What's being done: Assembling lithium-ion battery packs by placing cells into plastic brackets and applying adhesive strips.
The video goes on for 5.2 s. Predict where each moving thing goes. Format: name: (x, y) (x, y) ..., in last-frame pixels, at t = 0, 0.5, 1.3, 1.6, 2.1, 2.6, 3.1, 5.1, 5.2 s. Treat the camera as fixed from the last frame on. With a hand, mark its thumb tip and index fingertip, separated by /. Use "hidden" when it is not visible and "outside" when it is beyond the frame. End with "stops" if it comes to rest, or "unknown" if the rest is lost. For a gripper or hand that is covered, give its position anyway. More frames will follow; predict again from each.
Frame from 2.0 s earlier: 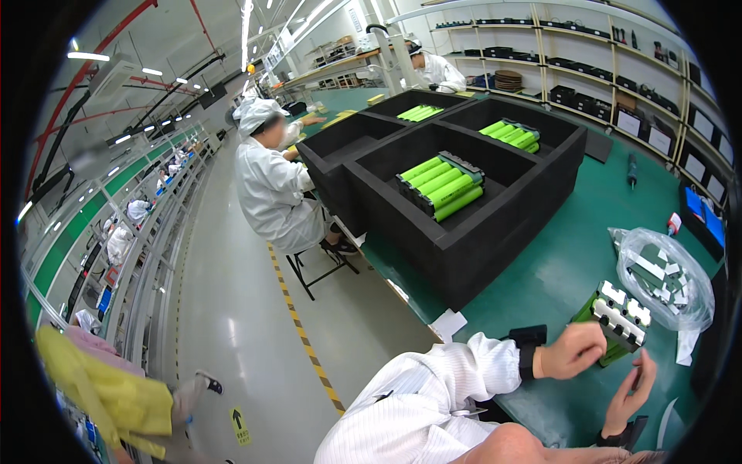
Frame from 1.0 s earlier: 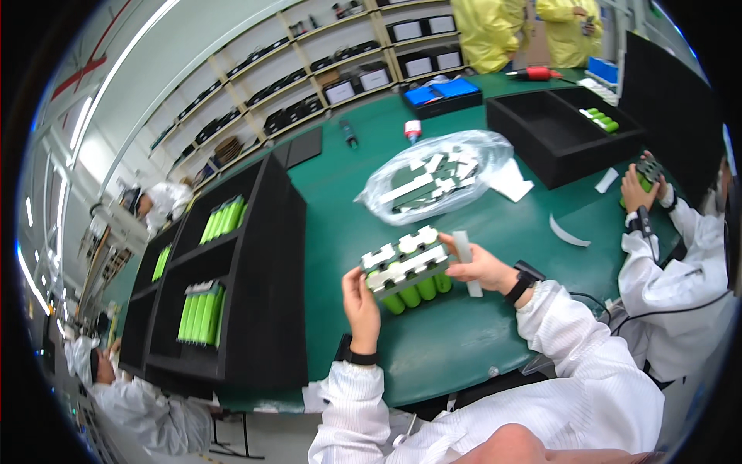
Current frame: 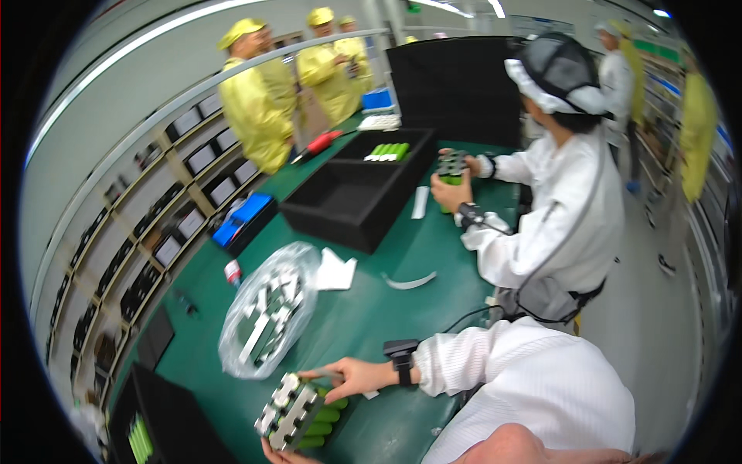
green adhesive insulation strip: (345, 382) (349, 380) (347, 379) (346, 381) (349, 381) hidden hidden (334, 363) (333, 363)
left hand: (278, 443)/(262, 432) (280, 444)/(264, 436) (293, 440)/(265, 433) (304, 435)/(265, 433) (304, 433)/(266, 431) (303, 437)/(267, 436) (304, 440)/(276, 439) (286, 446)/(254, 434) (286, 447)/(254, 434)
right hand: (328, 400)/(300, 371) (327, 400)/(299, 370) (327, 397)/(302, 371) (325, 396)/(301, 369) (326, 395)/(302, 368) (322, 401)/(296, 372) (329, 397)/(303, 368) (334, 364)/(325, 362) (334, 364)/(325, 362)

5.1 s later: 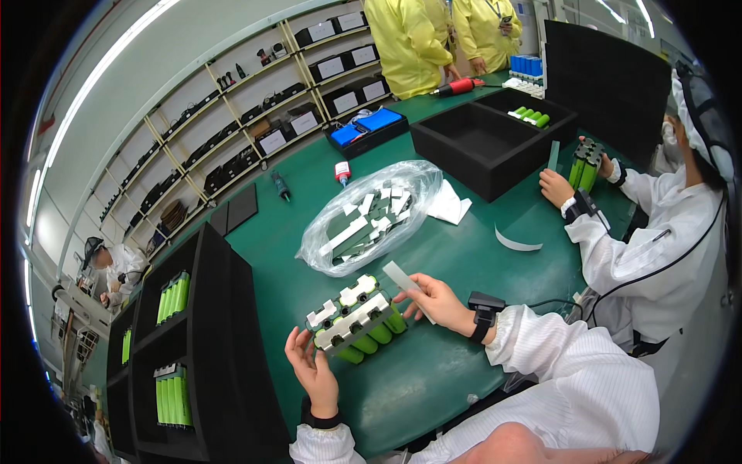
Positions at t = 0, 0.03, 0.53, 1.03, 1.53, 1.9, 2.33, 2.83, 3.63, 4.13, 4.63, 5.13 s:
green adhesive insulation strip: (409, 290) (409, 290) (405, 286) (409, 286) (405, 279) (401, 280) (395, 283) (392, 281) (400, 291) (384, 310) (394, 294) (402, 280)
left hand: (321, 352)/(296, 329) (320, 353)/(297, 329) (321, 351)/(299, 328) (322, 350)/(302, 328) (321, 351)/(303, 328) (318, 350)/(302, 329) (314, 353)/(299, 329) (312, 353)/(299, 330) (316, 349)/(314, 337) (323, 342)/(327, 329) (323, 339)/(326, 327) (324, 338)/(315, 319)
right hand: (409, 291)/(400, 286) (410, 290)/(401, 285) (427, 289)/(418, 280) (428, 287)/(419, 281) (422, 283)/(410, 276) (423, 290)/(408, 276) (424, 288)/(406, 279) (414, 287)/(403, 282) (416, 284)/(411, 279) (430, 273)/(421, 272) (426, 263)/(422, 262) (430, 254)/(426, 243)

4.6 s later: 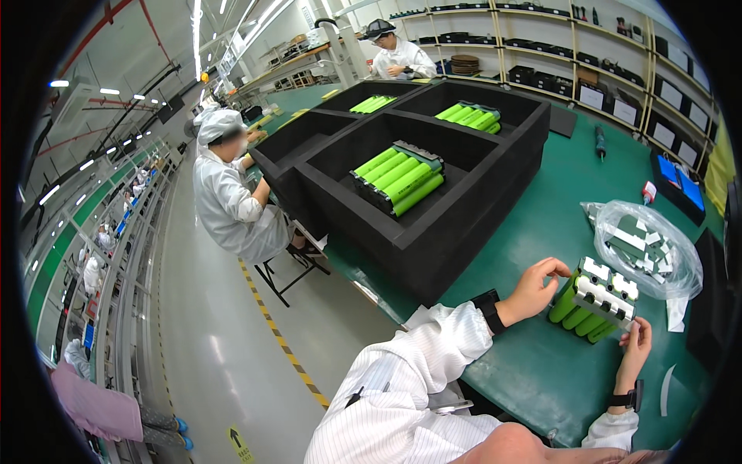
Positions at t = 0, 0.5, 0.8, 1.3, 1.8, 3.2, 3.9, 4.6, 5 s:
green adhesive insulation strip: (601, 311) (611, 311) (629, 308) (600, 321) (583, 308) (577, 294) (582, 298) (577, 292) (577, 291)
left hand: (554, 277)/(566, 273) (555, 277)/(570, 260) (554, 271)/(564, 248) (581, 364)/(582, 355) (577, 359)/(575, 348) (566, 347)/(566, 343) (571, 346)/(574, 341) (566, 341)/(569, 339) (565, 344)/(568, 341)
right hand: (636, 323)/(634, 319) (641, 322)/(647, 312) (657, 323)/(661, 318) (606, 369)/(605, 368) (590, 361)/(588, 347) (569, 356)/(578, 340) (577, 350)/(582, 338) (574, 349)/(582, 336) (571, 354)/(578, 339)

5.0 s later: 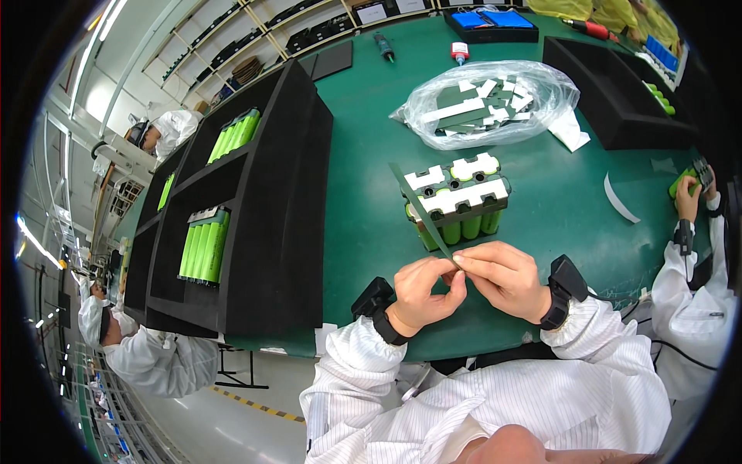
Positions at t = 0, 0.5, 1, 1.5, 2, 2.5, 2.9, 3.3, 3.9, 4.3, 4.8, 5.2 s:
green adhesive insulation strip: (423, 215) (422, 213) (422, 215) (419, 211) (431, 248) (418, 233) (491, 268) (644, 117) (578, 120) (507, 271) (496, 264) (500, 238)
white backing paper strip: hidden hidden hidden hidden hidden hidden (502, 271) (570, 224) (574, 198) stops
left hand: (457, 268)/(455, 266) (456, 267)/(453, 266) (459, 266)/(454, 265) (450, 267)/(449, 269) (453, 270)/(451, 272) (471, 282)/(457, 285) (497, 279)/(488, 287) (549, 229)/(545, 237) (556, 216)/(555, 225) (431, 257)/(450, 269) (432, 281)/(434, 274) (427, 260)/(423, 250)
right hand: (470, 272)/(462, 259) (469, 271)/(462, 259) (471, 269)/(463, 258) (467, 272)/(460, 259) (468, 272)/(464, 260) (475, 286)/(475, 278) (572, 213)/(575, 209) (652, 165)/(647, 162) (619, 165)/(617, 157) (565, 237)/(572, 236) (559, 241)/(561, 241) (570, 236)/(575, 233)

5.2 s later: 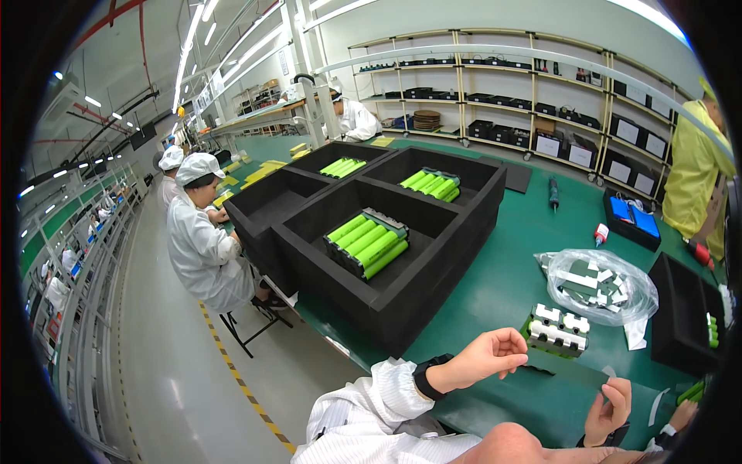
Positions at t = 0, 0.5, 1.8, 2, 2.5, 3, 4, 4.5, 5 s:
green adhesive insulation strip: (567, 370) (563, 363) (539, 348) (540, 351) (542, 353) (533, 357) (546, 350) (549, 348) (550, 346)
left hand: (524, 358)/(524, 352) (520, 352)/(522, 348) (502, 340)/(499, 338) (500, 341)/(498, 339) (504, 345)/(501, 342) (497, 348)/(493, 346) (511, 336)/(510, 333) (515, 334)/(513, 330) (515, 332)/(513, 328)
right hand: (600, 393)/(606, 390) (601, 377)/(608, 372) (575, 361)/(577, 360) (574, 364)/(575, 362) (574, 368)/(573, 365) (567, 368)/(567, 366) (583, 358)/(583, 359) (588, 356)/(587, 355) (588, 354)/(587, 353)

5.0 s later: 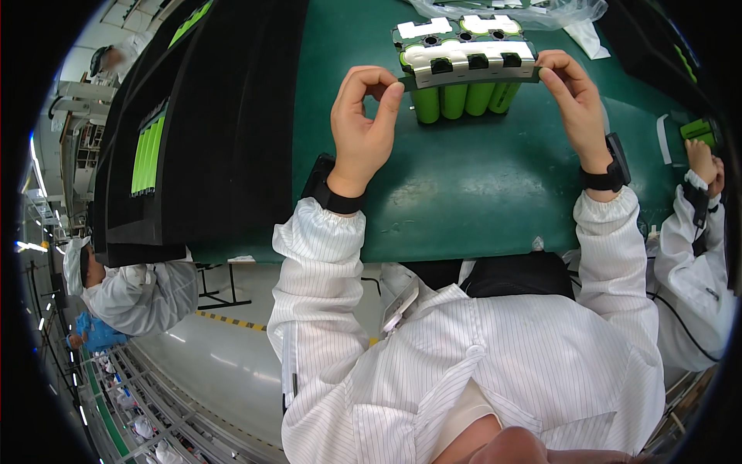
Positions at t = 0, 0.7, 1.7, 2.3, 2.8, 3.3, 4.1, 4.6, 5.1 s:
left hand: (399, 86)/(393, 84) (391, 87)/(386, 83) (389, 87)/(387, 85) (394, 89)/(390, 89) (393, 88)/(390, 84) (390, 87)/(386, 84) (394, 79)/(395, 72) (397, 78)/(397, 74) (410, 117)/(385, 79)

